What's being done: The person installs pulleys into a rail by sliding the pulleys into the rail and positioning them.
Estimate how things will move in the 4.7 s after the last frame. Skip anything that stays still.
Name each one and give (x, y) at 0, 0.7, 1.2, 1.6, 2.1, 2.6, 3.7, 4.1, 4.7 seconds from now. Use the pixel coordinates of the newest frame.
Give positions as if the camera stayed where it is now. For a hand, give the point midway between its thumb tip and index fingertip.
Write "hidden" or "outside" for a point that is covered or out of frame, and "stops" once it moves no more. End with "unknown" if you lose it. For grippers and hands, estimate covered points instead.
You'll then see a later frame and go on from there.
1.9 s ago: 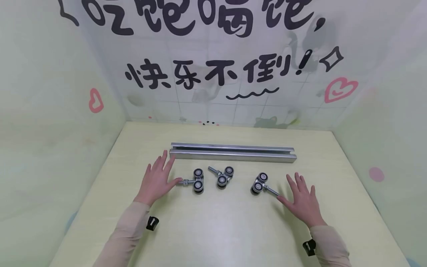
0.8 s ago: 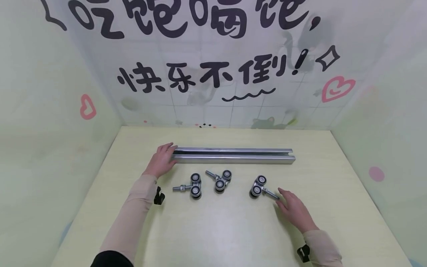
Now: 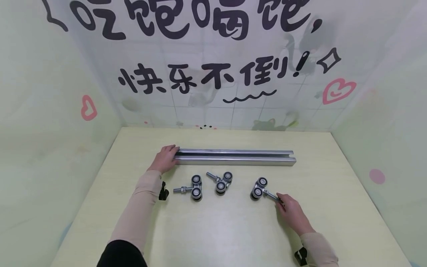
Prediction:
right hand: (270, 199) (270, 200) (269, 199) (271, 199) (270, 194) (265, 186) (260, 181) stops

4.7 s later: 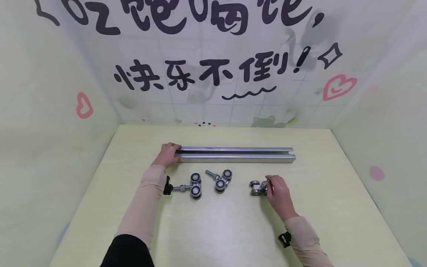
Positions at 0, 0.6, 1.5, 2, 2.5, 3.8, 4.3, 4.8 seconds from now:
metal four-wheel pulley with bolt: (259, 188) (258, 188) (273, 177) (283, 172) (291, 170) (305, 161) (301, 155) (298, 153)
right hand: (261, 179) (260, 180) (274, 169) (286, 165) (295, 162) (309, 154) (305, 147) (300, 146)

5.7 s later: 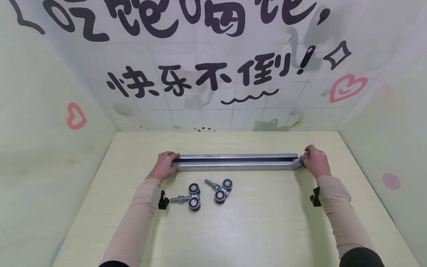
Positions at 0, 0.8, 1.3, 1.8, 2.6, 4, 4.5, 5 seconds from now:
metal four-wheel pulley with bolt: (300, 159) (299, 158) (299, 159) (296, 158) (288, 158) stops
right hand: (300, 152) (298, 152) (298, 152) (293, 152) (284, 153) (284, 163) stops

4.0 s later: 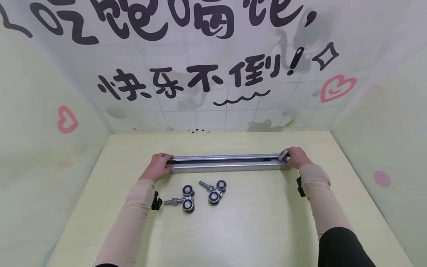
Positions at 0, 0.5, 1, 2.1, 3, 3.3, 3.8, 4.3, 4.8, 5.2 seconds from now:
left hand: (168, 162) (175, 161) (224, 150) (282, 151) (283, 151) (282, 151) (276, 151) (271, 151) (264, 152) (259, 152)

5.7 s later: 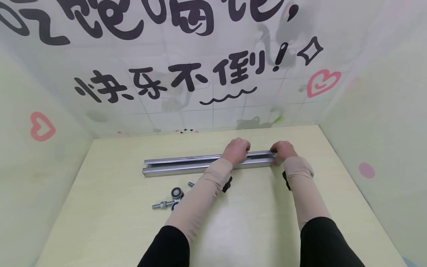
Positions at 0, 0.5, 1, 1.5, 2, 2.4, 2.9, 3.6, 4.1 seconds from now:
left hand: (240, 150) (234, 151) (226, 152) (214, 154) (207, 154) (201, 155) (191, 155) (177, 155) (165, 156)

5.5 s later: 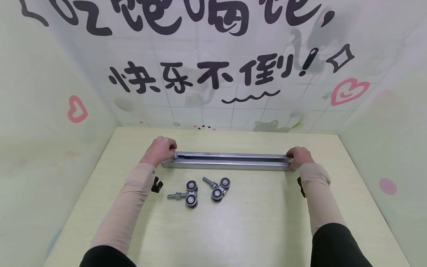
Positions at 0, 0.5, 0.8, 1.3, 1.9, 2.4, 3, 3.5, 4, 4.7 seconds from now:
metal four-wheel pulley with bolt: (219, 188) (219, 188) (219, 188) (219, 188) (219, 188) (219, 188) (218, 190) (218, 191) (220, 193) (223, 197)
left hand: (169, 149) (168, 151) (170, 160) stops
right hand: (282, 162) (283, 162) (282, 161) (282, 162) (253, 157) (207, 174) (197, 181) (199, 180) (200, 178) (210, 182)

